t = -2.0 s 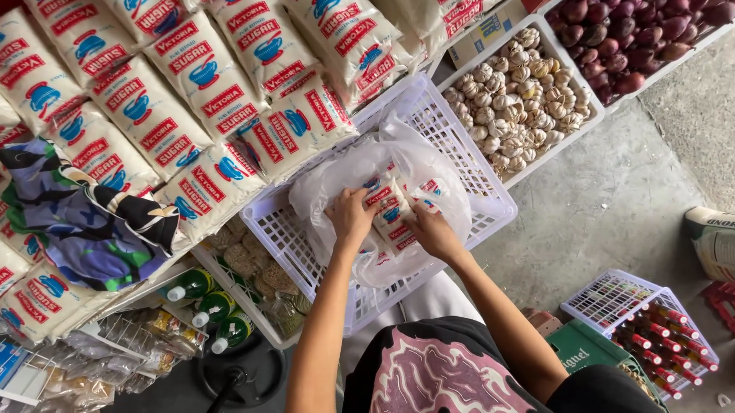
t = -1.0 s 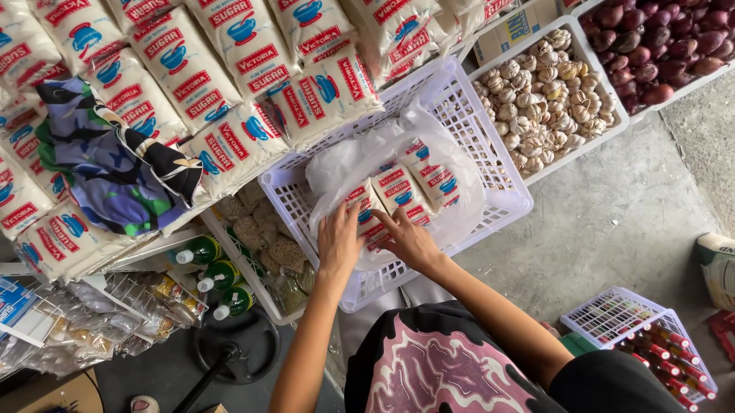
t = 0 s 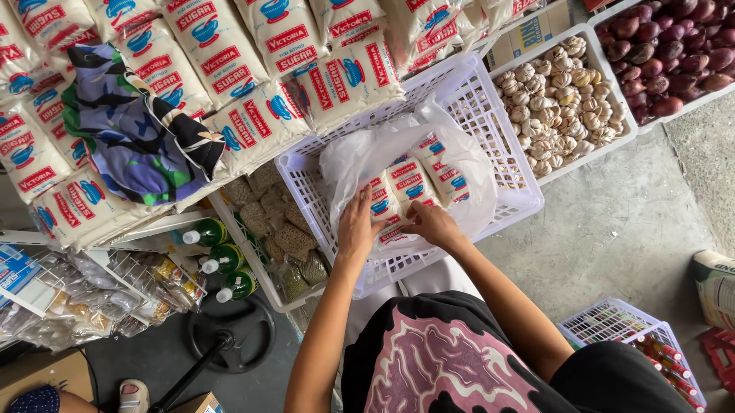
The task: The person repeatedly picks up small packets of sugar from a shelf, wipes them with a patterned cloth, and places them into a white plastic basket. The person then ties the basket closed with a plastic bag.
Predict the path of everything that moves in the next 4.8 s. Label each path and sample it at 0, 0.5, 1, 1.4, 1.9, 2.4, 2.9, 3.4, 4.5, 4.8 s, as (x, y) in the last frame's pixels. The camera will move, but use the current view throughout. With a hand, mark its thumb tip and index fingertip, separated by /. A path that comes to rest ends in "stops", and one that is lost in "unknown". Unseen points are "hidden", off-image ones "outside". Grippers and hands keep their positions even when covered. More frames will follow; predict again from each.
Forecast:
blue, green and black patterned cloth: (138, 128) (138, 128) (138, 128) (138, 128) (170, 156) (53, 251) (21, 268) (119, 233) (290, 227) (324, 202)
Victoria sugar packet: hidden hidden hidden (145, 210) (145, 210) (133, 175) (112, 218) (155, 264) (231, 222) (295, 184)
left hand: (384, 223)/(368, 184) (323, 199)/(323, 192) (177, 220)/(151, 202) (171, 227)/(134, 189) (160, 220)/(136, 195) (118, 198)/(167, 171) (112, 241)/(134, 192) (164, 263)/(170, 215) (152, 226)/(130, 177) (210, 235)/(199, 207)
right hand: (401, 230)/(411, 216) (371, 231)/(372, 218) (196, 208)/(168, 184) (141, 199)/(114, 153) (149, 181)/(128, 150) (79, 286)/(54, 256) (15, 269)/outside (87, 215)/(103, 192) (263, 167)/(262, 148) (280, 160)/(280, 141)

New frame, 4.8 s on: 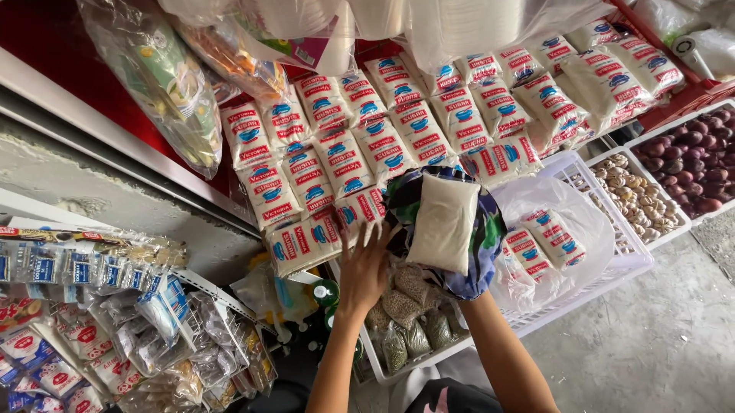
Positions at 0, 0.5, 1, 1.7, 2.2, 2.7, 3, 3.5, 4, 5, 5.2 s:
blue, green and black patterned cloth: (473, 235) (427, 249) (374, 259) (396, 235) (420, 224) (381, 179) (379, 185) (362, 172) stops
Victoria sugar packet: (443, 224) (388, 222) (376, 222) (357, 222) (365, 219) (316, 246) (329, 243) (431, 209) (550, 217) (524, 232) (519, 236)
left hand: (388, 256)/(390, 229) (408, 228)/(376, 193) (350, 254)/(374, 229) (378, 246)/(344, 204) (369, 234)/(360, 216) (284, 263)/(283, 245) (300, 262)/(292, 242) (412, 235)/(394, 209) (525, 256)/(507, 238) (519, 258)/(515, 258) (505, 266)/(496, 275)
right hand: (434, 204)/(430, 191) (407, 227)/(394, 209) (356, 280)/(344, 243) (382, 229)/(393, 188) (425, 207)/(437, 186) (358, 167)/(368, 145) (355, 193)/(347, 167) (449, 219)/(448, 201) (551, 225)/(544, 195) (513, 240)/(506, 230) (523, 240)/(513, 230)

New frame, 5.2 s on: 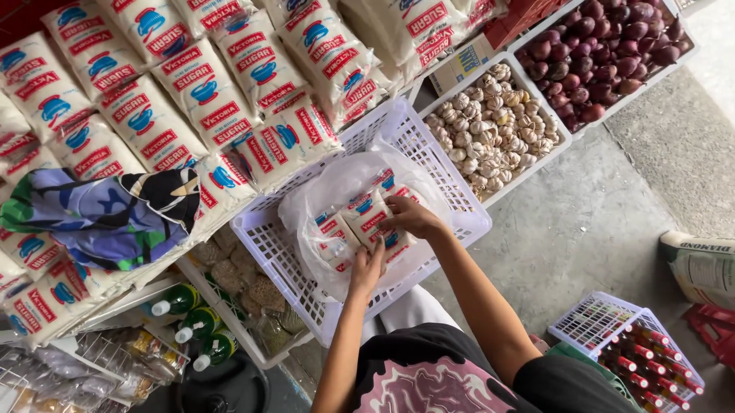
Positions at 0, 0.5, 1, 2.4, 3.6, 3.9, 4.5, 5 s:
Victoria sugar packet: (372, 224) (359, 212) (365, 216) (358, 218) (362, 242) stops
left hand: (377, 246)/(373, 253) (356, 201)/(349, 194) (357, 205)/(343, 199) (375, 263)/(335, 218) (373, 263)/(338, 223) (326, 262)/(308, 228) (36, 240)/(25, 224) (77, 149)/(6, 99)
right hand: (380, 225)/(375, 209) (372, 231)/(364, 214) (382, 229)/(390, 219) (365, 240)/(347, 211) (371, 257)/(350, 223) (319, 254)/(315, 235) (95, 270)/(44, 234) (119, 247)/(86, 226)

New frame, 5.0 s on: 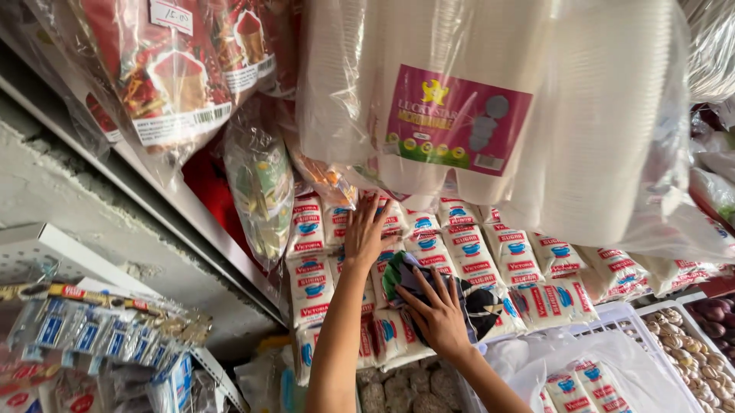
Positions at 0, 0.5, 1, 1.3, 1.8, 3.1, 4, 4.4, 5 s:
blue, green and black patterned cloth: (442, 293) (442, 293) (449, 291) (497, 276) (494, 293) (463, 364) (453, 378) (427, 375) (447, 368)
Victoria sugar packet: (381, 218) (381, 218) (384, 220) (404, 248) (438, 275) (401, 312) (384, 309) (394, 323) (417, 354)
left hand: (395, 236)/(392, 197) (394, 228)/(397, 204) (384, 226)/(377, 205) (363, 259)/(382, 239) (432, 318)/(428, 288) (374, 325)/(405, 300) (371, 334)/(392, 308) (387, 364)/(402, 331) (408, 398)/(399, 338)
right hand: (407, 310)/(399, 286) (401, 318)/(393, 297) (431, 291)/(429, 281) (476, 270)/(478, 251) (451, 333)/(449, 286) (444, 394)/(430, 380) outside/(406, 407) (392, 397)/(378, 352) (442, 354)/(427, 338)

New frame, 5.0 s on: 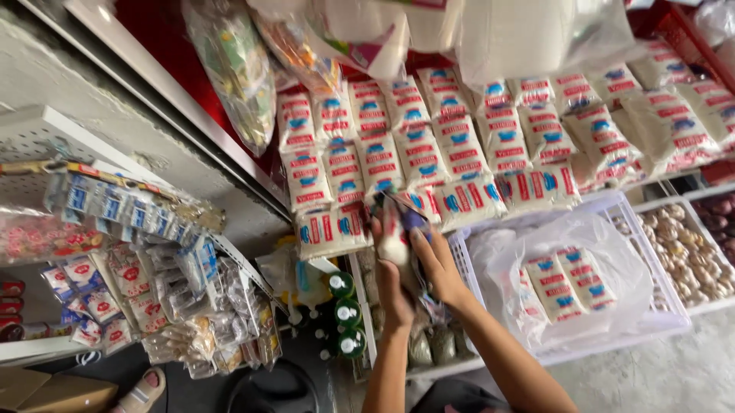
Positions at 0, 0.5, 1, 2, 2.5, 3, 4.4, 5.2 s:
blue, green and black patterned cloth: (419, 247) (421, 273) (443, 220) (430, 196) (412, 155) stops
Victoria sugar packet: (392, 233) (411, 226) (402, 226) (360, 249) (376, 249) (480, 246) (541, 275) (546, 267)
left hand: (377, 262)/(376, 220) (399, 244)/(387, 198) (407, 240)/(378, 218) (335, 232)/(366, 203) (323, 248)/(346, 223) (482, 237)/(465, 227) (540, 250)/(529, 247) (546, 270)/(537, 237)
right hand: (416, 235)/(406, 225) (435, 218)/(411, 218) (465, 210)/(458, 233) (438, 212)/(442, 211) (432, 217)/(426, 192) (501, 265)/(497, 240) (552, 277)/(560, 282) (572, 275)/(561, 267)

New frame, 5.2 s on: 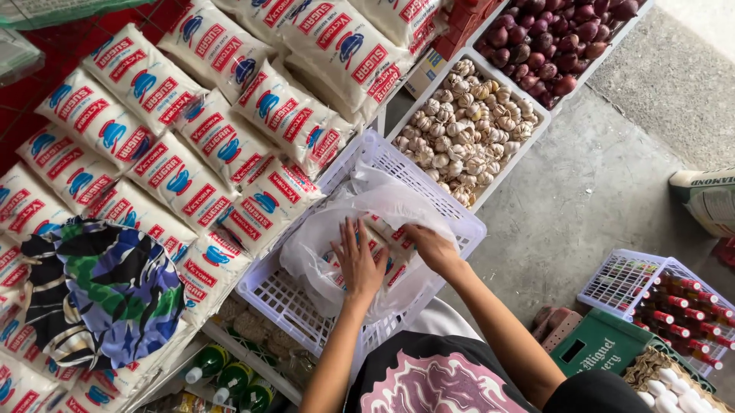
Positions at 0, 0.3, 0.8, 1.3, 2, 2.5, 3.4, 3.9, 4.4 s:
blue, green and black patterned cloth: (106, 293) (106, 293) (106, 293) (106, 293) (106, 293) (106, 293) (106, 293) (137, 273) outside
Victoria sugar packet: (387, 239) (382, 229) (393, 254) stops
Victoria sugar packet: outside outside outside outside outside outside outside outside (89, 357)
left hand: (386, 246)/(359, 217) (405, 267)/(360, 235) (400, 268)/(358, 237) (331, 283)/(315, 263) (103, 403)/(98, 385) (33, 328)/outside (77, 291)/(20, 268) outside (78, 369)/(88, 350)
right hand: (410, 236)/(400, 229) (383, 236)/(373, 211) (386, 251)/(370, 223) (340, 272)/(327, 258) (110, 358)/(62, 334) (103, 357)/(84, 344) (107, 356)/(75, 329) (161, 280)/(151, 267) outside

